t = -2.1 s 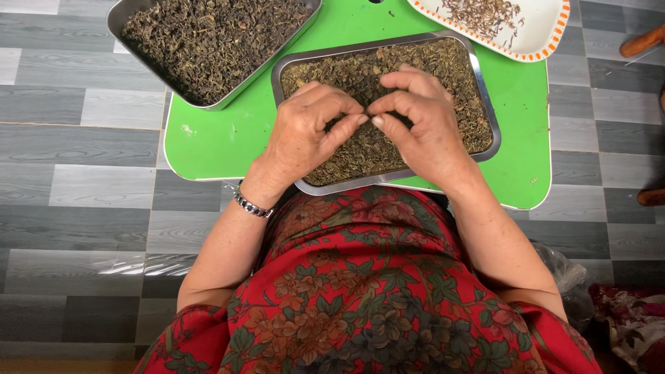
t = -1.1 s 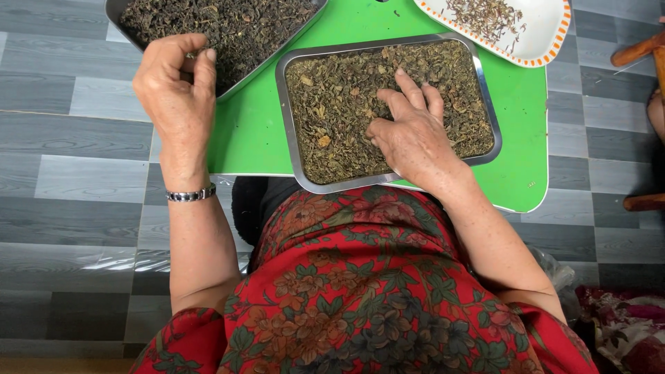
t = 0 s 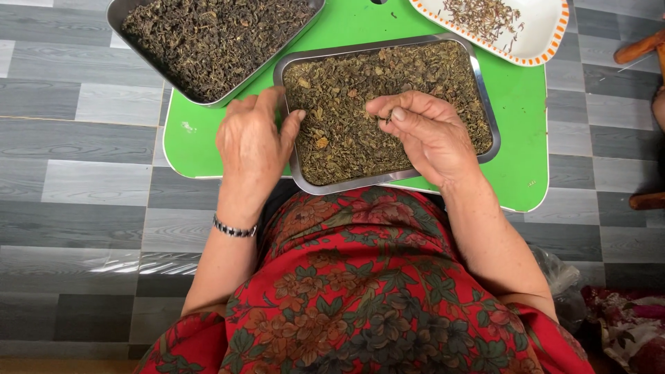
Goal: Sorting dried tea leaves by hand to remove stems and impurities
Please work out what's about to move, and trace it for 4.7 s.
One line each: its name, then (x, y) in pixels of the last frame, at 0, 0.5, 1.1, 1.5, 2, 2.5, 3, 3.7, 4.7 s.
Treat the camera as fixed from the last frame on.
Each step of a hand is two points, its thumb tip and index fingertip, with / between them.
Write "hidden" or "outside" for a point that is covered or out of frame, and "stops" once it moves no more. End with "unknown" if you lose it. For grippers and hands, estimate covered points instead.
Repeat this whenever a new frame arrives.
left hand: (297, 113)/(282, 95) (379, 130)/(379, 121) (369, 122)/(369, 119) (369, 125)/(372, 126) (368, 124)/(373, 122) (365, 120)/(370, 126) (367, 126)/(370, 126) (219, 49)/(229, 56) (373, 124)/(379, 125)
right hand: (394, 113)/(386, 111) (386, 117)/(380, 112) (394, 116)/(384, 104) (390, 116)/(382, 116) (385, 118)/(380, 120) (384, 122)/(381, 125) (382, 121)/(377, 123) (388, 127)/(389, 122) (393, 122)/(383, 130)

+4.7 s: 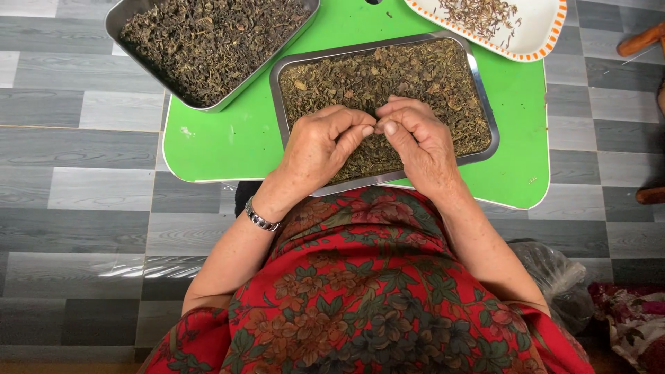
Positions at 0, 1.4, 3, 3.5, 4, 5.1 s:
right hand: (388, 121)/(378, 129) (374, 123)/(377, 131) (389, 123)/(385, 119) (446, 117)/(457, 105) (479, 126)/(484, 111) (500, 130)/(488, 119)

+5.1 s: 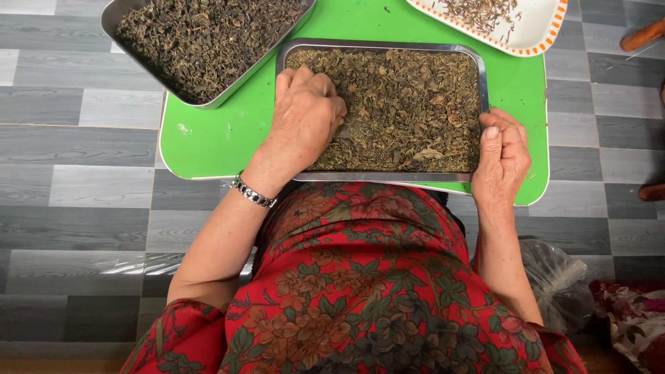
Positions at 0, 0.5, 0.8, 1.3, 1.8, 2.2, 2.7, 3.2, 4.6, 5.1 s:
left hand: (339, 113)/(338, 117) (372, 137)/(364, 132) (365, 136)/(361, 132) (362, 130)/(362, 134) (354, 134)/(356, 138) (351, 139)/(360, 141) (331, 125)/(336, 125) (317, 129)/(320, 128) (338, 159)/(338, 153) (330, 145)/(329, 140)
right hand: (494, 128)/(483, 117) (496, 127)/(482, 117) (502, 127)/(489, 113) (415, 121)/(408, 116) (362, 137)/(357, 131) (369, 129)/(366, 132) (383, 134)/(380, 138) (369, 180)/(370, 175) (332, 102)/(345, 111) (349, 152)/(347, 149)

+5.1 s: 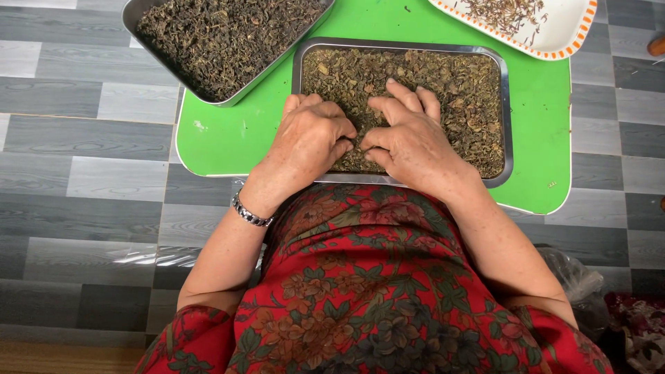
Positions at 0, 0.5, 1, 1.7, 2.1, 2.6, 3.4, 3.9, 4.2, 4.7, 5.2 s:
curled dark tea leaf: hidden hidden (361, 139) (374, 128) (375, 121) stops
left hand: (348, 146)/(348, 141) (353, 164)/(354, 167) (357, 137)/(363, 143) (372, 129)/(374, 119) (370, 128)/(376, 115) (375, 131)/(378, 116) (373, 119)/(380, 126) (368, 115)/(381, 129) (373, 124)/(381, 131) (371, 131)/(379, 129) (371, 123)/(376, 122)
right hand: (368, 154)/(366, 151) (380, 146)/(377, 140) (388, 140)/(388, 136) (377, 130)/(382, 127) (383, 122)/(383, 123) (385, 119)/(384, 121) (385, 123)/(381, 115) (384, 121)/(380, 117) (386, 122)/(381, 119) (391, 116)/(386, 120) (389, 119)/(383, 126)

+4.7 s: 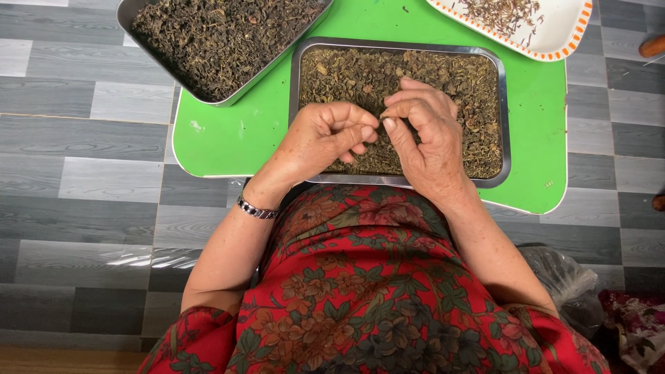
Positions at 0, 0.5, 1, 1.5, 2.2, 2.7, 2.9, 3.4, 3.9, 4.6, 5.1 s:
left hand: (370, 130)/(378, 128) (370, 122)/(375, 121) (354, 119)/(356, 117) (314, 106)/(317, 93) (337, 138)/(341, 130) (331, 124)/(331, 122) (338, 129)/(339, 128) (359, 144)/(363, 132) (341, 137)/(344, 131) (341, 135)/(342, 131) (357, 135)/(364, 127)
right hand: (391, 115)/(385, 119) (388, 118)/(382, 125) (392, 119)/(384, 119) (380, 146)/(362, 151) (381, 139)/(364, 147) (381, 141)/(363, 145) (382, 140)/(368, 143) (393, 146)/(383, 151) (391, 142)/(380, 146) (370, 142)/(368, 146) (378, 119)/(374, 122)

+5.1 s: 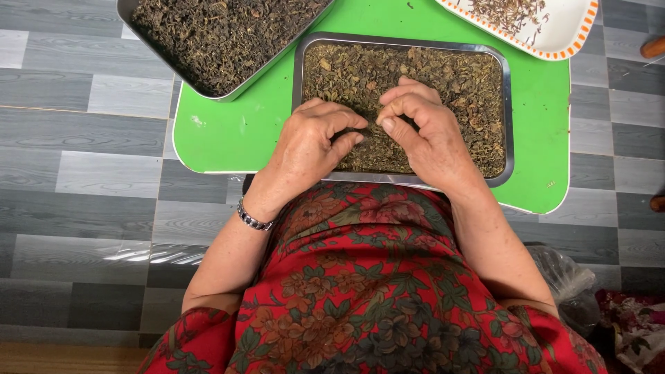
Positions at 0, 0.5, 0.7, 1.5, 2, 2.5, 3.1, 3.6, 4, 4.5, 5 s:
left hand: (361, 133)/(368, 126) (352, 132)/(354, 129) (354, 129)/(357, 123) (357, 140)/(360, 142) (366, 135)/(352, 142) (363, 128)/(359, 131) (330, 108)/(325, 115) (307, 109)/(307, 108) (310, 110)/(309, 106) (314, 115)/(312, 114) (315, 116)/(313, 115)
right hand: (383, 117)/(379, 120) (395, 113)/(388, 117) (384, 129)/(378, 135) (395, 143)/(382, 142) (396, 145)/(383, 141) (387, 140)/(381, 135) (372, 143)/(369, 133) (362, 140)/(358, 143) (333, 160)/(327, 153) (343, 162)/(324, 156) (354, 130)/(358, 132)

